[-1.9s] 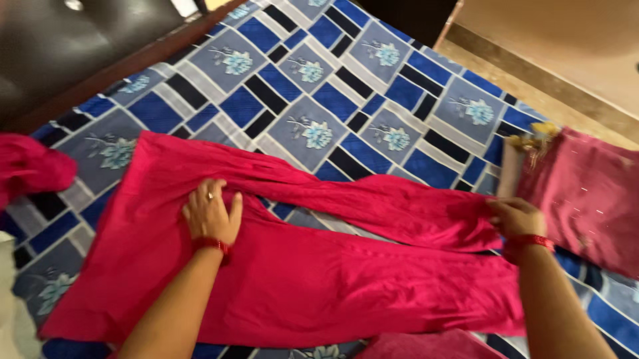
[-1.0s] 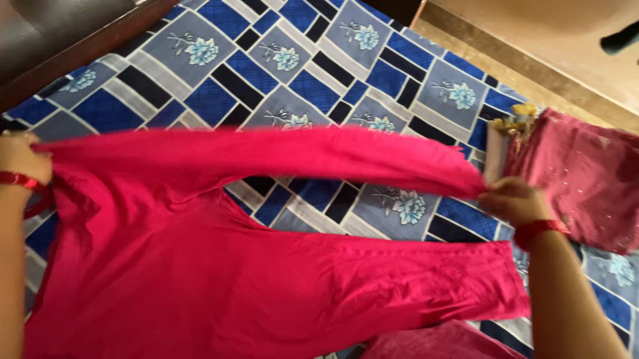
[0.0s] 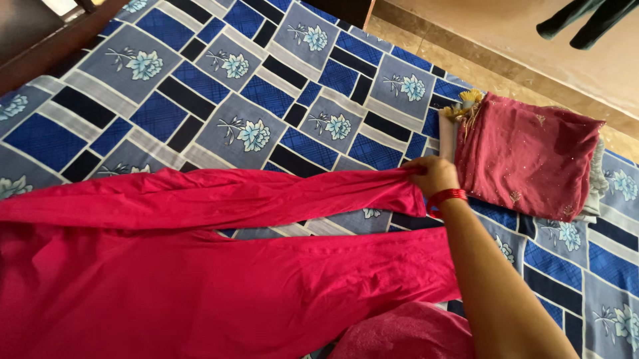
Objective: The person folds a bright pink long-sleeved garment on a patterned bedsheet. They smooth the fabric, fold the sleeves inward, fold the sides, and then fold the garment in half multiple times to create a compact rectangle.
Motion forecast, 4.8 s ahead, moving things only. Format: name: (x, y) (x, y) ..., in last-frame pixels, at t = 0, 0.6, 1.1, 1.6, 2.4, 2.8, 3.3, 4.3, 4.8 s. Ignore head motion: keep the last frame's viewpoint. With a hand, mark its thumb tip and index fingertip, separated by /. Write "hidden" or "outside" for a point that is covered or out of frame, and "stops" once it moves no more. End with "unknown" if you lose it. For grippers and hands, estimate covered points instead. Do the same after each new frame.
bright pink leggings: (205, 261) (196, 261) (205, 256) (219, 264) (218, 256) (217, 258) (221, 256) (209, 249) (216, 251)
left hand: (104, 161)/(86, 151) outside outside (6, 148)/outside (190, 219)/(188, 204) (192, 216)/(188, 204) (193, 214)/(188, 207) (266, 222)/(270, 214) (279, 196)/(260, 175)
right hand: (410, 176)/(405, 166) (477, 99)/(473, 93) (503, 114)/(496, 107) (443, 129)/(439, 138) (413, 172)/(420, 162) (416, 166)/(416, 162) (419, 164)/(418, 166) (411, 171)/(413, 166) (422, 152)/(425, 155)

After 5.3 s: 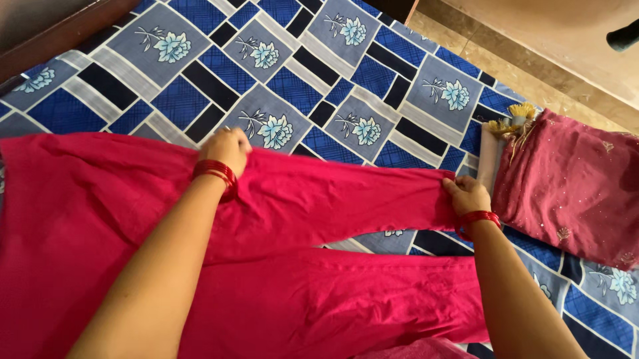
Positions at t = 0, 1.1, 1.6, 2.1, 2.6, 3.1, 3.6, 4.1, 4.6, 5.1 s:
bright pink leggings: (230, 249) (232, 252) (232, 252) (225, 239) (216, 242) (246, 249) (244, 249) (236, 239) (237, 241) (229, 238)
left hand: (244, 146)/(246, 148) (314, 224)/(310, 223) (323, 238)/(326, 231) (328, 189)/(310, 151) (298, 186)/(275, 148) (75, 187)/(12, 202) (28, 213)/outside (174, 208)/(169, 191) (185, 149)/(186, 147) (198, 157)/(194, 132)
right hand: (445, 178)/(453, 184) (456, 191)/(470, 190) (456, 191)/(470, 191) (419, 182)/(444, 160) (321, 219)/(324, 179) (317, 198)/(325, 159) (320, 200)/(328, 160) (319, 200)/(327, 161) stops

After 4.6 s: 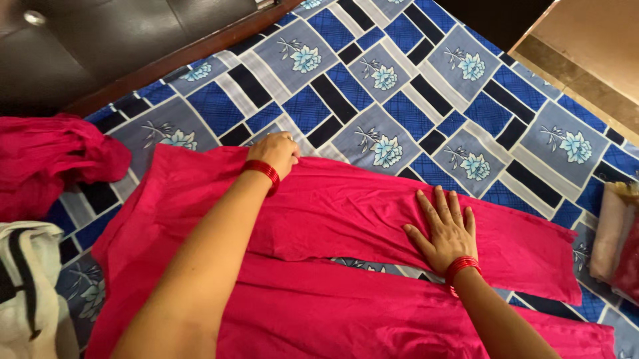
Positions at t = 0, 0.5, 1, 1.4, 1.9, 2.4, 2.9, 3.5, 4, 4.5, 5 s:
bright pink leggings: (324, 249) (319, 245) (309, 244) (317, 262) (331, 285) (344, 293) (340, 296) (276, 283) (306, 307) (313, 324) (315, 315)
left hand: (294, 157)/(295, 156) (305, 167)/(307, 144) (185, 161)/(191, 145) (159, 161)/(161, 146) (104, 234)/(108, 220) (125, 312)/(139, 301) (139, 320)/(158, 298) (177, 334)/(178, 313) outside/(336, 358) outside outside
right hand: (406, 227)/(421, 190) (405, 227)/(421, 190) (433, 210)/(436, 181) (473, 220)/(480, 204) (582, 283)/(580, 275) (561, 332)/(561, 311) (558, 350)/(556, 338) outside/(582, 351) (594, 358)/(596, 348) (607, 351)/(622, 356) outside

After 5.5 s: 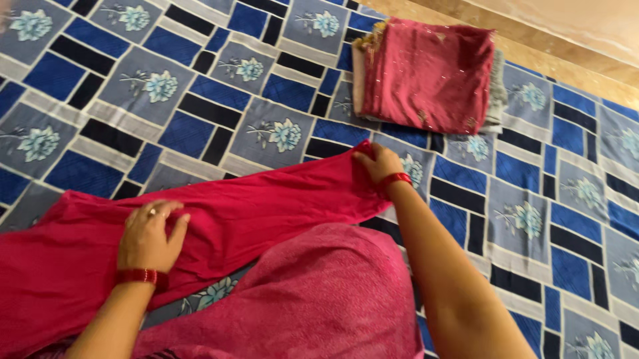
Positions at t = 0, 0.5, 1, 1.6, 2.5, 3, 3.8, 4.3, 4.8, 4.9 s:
bright pink leggings: (150, 244) (155, 246) (157, 240) (159, 236) (150, 235) (144, 246) (186, 234) (166, 242) (171, 230) (171, 232)
left hand: (189, 217)/(181, 207) (259, 181)/(253, 169) (307, 172)/(298, 166) (308, 156)/(304, 154) (308, 196)/(298, 160) (292, 204)/(289, 172) (88, 200)/(68, 191) (159, 238)/(154, 231) (195, 282)/(199, 268) (194, 286)/(197, 270)
right hand: (357, 154)/(370, 151) (370, 139)/(382, 146) (377, 136)/(384, 148) (380, 136)/(386, 149) (367, 151)/(377, 145) (338, 172)/(354, 140) (345, 168)/(362, 135) (215, 195)/(216, 173) (202, 171)/(217, 161) (201, 177)/(214, 166)

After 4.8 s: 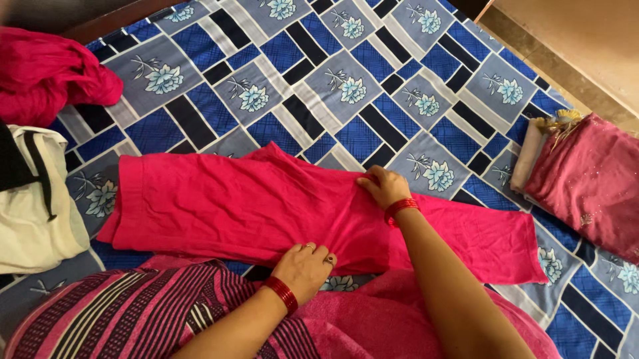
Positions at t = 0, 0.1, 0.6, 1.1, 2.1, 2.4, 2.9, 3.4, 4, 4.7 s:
bright pink leggings: (315, 214) (314, 216) (314, 218) (313, 216) (315, 200) (322, 205) (318, 200) (314, 199) (315, 201) (317, 214)
left hand: (320, 270)/(327, 260) (319, 273)/(326, 261) (305, 242)/(293, 201) (249, 191)/(200, 166) (172, 208)/(150, 199) (143, 169)/(139, 162) (163, 197)/(158, 196) (139, 188)/(132, 173) (246, 194)/(223, 158) (288, 197)/(293, 193)
right hand: (358, 178)/(369, 175) (354, 182)/(366, 178) (316, 184)/(315, 175) (308, 164)/(309, 163) (295, 208)/(304, 187) (269, 258)/(276, 227) (285, 249)/(285, 239) (275, 245)/(282, 225) (289, 223)/(286, 217) (329, 160)/(332, 160)

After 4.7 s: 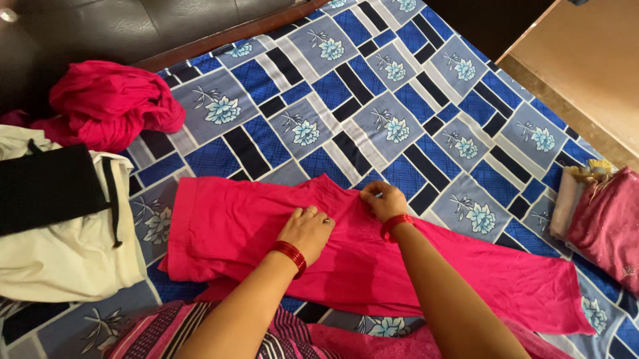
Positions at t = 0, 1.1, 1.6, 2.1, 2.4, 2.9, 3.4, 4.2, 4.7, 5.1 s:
bright pink leggings: (349, 247) (333, 253) (354, 203) (377, 37) (337, 154) (319, 150) (326, 154) (351, 175) stops
left hand: (324, 229)/(327, 225) (312, 193)/(310, 182) (281, 126)/(290, 115) (232, 21)/(235, 7) (238, 155)/(243, 142) (386, 230)/(397, 216) (411, 235)/(417, 227) (323, 219)/(324, 210) (329, 187)/(331, 183) (331, 184)/(329, 183)
right hand: (362, 195)/(364, 194) (465, 268)/(477, 246) (528, 251)/(533, 233) (554, 163)/(557, 165) (496, 252)/(487, 244) (511, 239)/(506, 255) (483, 230)/(495, 237) (533, 264)/(549, 273) (528, 268)/(547, 274) (532, 269)/(547, 274)

